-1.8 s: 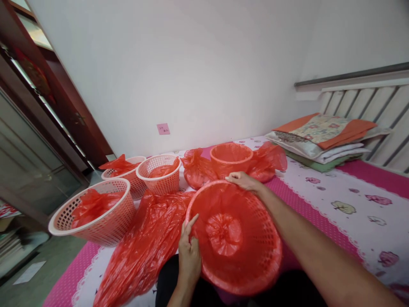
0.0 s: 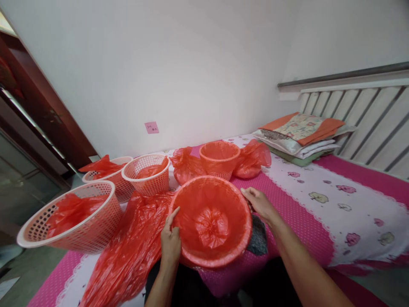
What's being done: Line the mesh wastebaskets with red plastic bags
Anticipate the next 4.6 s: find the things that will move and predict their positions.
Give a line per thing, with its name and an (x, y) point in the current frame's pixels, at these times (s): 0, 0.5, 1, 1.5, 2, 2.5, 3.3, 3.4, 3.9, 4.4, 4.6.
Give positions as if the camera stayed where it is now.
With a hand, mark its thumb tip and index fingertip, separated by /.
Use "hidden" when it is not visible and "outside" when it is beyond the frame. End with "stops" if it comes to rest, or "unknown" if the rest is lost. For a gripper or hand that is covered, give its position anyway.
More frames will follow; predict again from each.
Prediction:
pink mesh wastebasket lined with a red bag: (211, 223) (211, 220) (211, 218) (212, 213) (212, 213) (212, 214) (212, 213) stops
left hand: (178, 228)/(179, 209) (178, 225)/(178, 206) (181, 220)/(180, 203) (160, 215)/(162, 212) (181, 219)/(179, 222) (182, 234)/(185, 241) (197, 230)/(194, 229) (198, 230)/(195, 229) (202, 239)/(207, 246) (207, 234)/(215, 236) (207, 234)/(215, 236)
right hand: (240, 189)/(246, 198) (237, 188)/(240, 196) (243, 205)/(246, 214) (244, 205)/(248, 212) (242, 205)/(246, 212) (242, 205)/(246, 211) (252, 214)/(249, 222) (247, 216)/(246, 223) (241, 217)/(242, 223) (240, 218)/(241, 223) (242, 220)/(242, 226)

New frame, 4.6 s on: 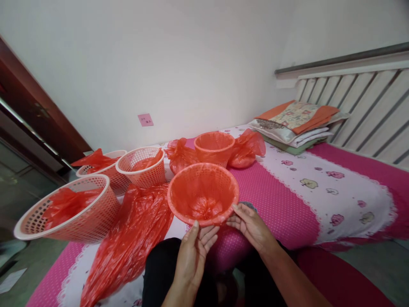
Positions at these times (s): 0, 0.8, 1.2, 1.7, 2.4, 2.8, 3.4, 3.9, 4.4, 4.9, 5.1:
left hand: (199, 220)/(207, 222) (208, 231)/(210, 231) (204, 218)/(207, 216) (202, 220)/(202, 220) (205, 221)/(203, 224) (207, 220)/(206, 221) (205, 223)/(204, 224) (206, 222)/(204, 224) (210, 220)/(210, 223) (171, 218)/(171, 215) (178, 219)/(180, 217)
right hand: (232, 206)/(233, 212) (237, 212)/(235, 214) (229, 201)/(231, 207) (231, 204)/(228, 208) (235, 204)/(232, 207) (228, 213)/(222, 216) (230, 216)/(227, 219) (236, 207)/(234, 209) (225, 213)/(225, 219) stops

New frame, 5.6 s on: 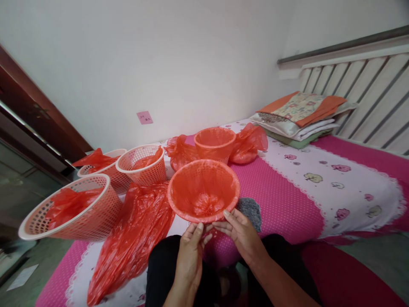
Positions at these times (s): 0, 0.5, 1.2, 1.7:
left hand: (205, 222)/(206, 218) (217, 224)/(217, 223) (211, 216)/(214, 223) (212, 216)/(215, 223)
right hand: (223, 210)/(220, 211) (223, 210)/(220, 215) (224, 212)/(224, 220) (218, 220)/(221, 220)

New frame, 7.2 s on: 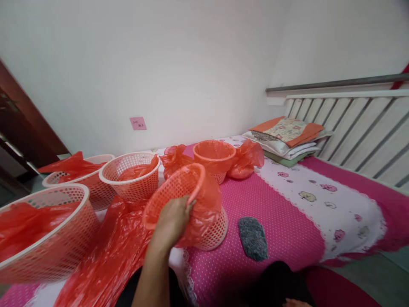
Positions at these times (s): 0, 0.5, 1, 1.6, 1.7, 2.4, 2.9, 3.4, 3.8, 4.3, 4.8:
pink mesh wastebasket lined with a red bag: (190, 207) (210, 202) (216, 213) (207, 202) (207, 203) (208, 208) (205, 208) (210, 210) (205, 216) (199, 227) (195, 210)
left hand: (193, 202)/(192, 212) (173, 192)/(173, 204) (180, 197)/(178, 208) unknown

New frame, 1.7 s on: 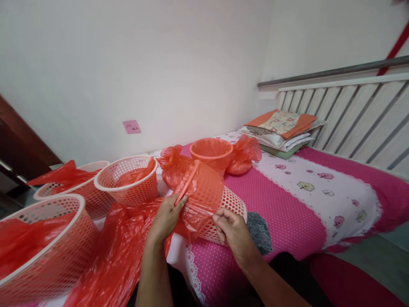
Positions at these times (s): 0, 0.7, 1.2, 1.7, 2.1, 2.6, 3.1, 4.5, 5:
pink mesh wastebasket lined with a red bag: (208, 202) (209, 207) (206, 207) (211, 209) (207, 215) (202, 226) (197, 210) (205, 208) (201, 209)
left hand: (189, 196)/(188, 208) (190, 197)/(188, 208) (186, 198)/(185, 209) (196, 203)/(195, 214) (194, 210)/(184, 188) (190, 201)/(185, 209) (194, 197)/(191, 206) (194, 201)/(190, 212) (193, 206)/(188, 212)
right hand: (211, 212)/(216, 222) (208, 225)/(214, 234) (228, 210)/(229, 211) (239, 217)/(236, 204) (234, 226)/(229, 206) (227, 238)/(223, 215) (229, 224)/(224, 215) (228, 203)/(229, 209) (219, 223)/(217, 210)

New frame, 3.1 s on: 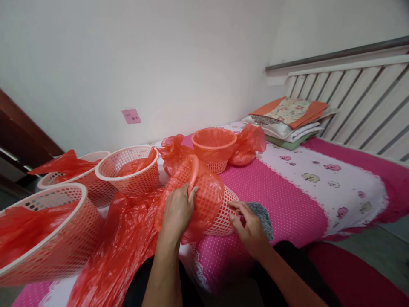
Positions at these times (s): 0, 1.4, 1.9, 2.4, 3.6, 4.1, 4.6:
pink mesh wastebasket lined with a red bag: (198, 200) (206, 198) (203, 199) (201, 209) (203, 200) stops
left hand: (195, 187)/(193, 197) (196, 191)/(191, 203) (195, 196)/(189, 203) unknown
right hand: (231, 214)/(226, 205) (231, 193)/(231, 200) (221, 213)/(219, 200) (219, 226)/(217, 211) (227, 202)/(226, 206) (227, 203)/(226, 217) (235, 204)/(232, 214)

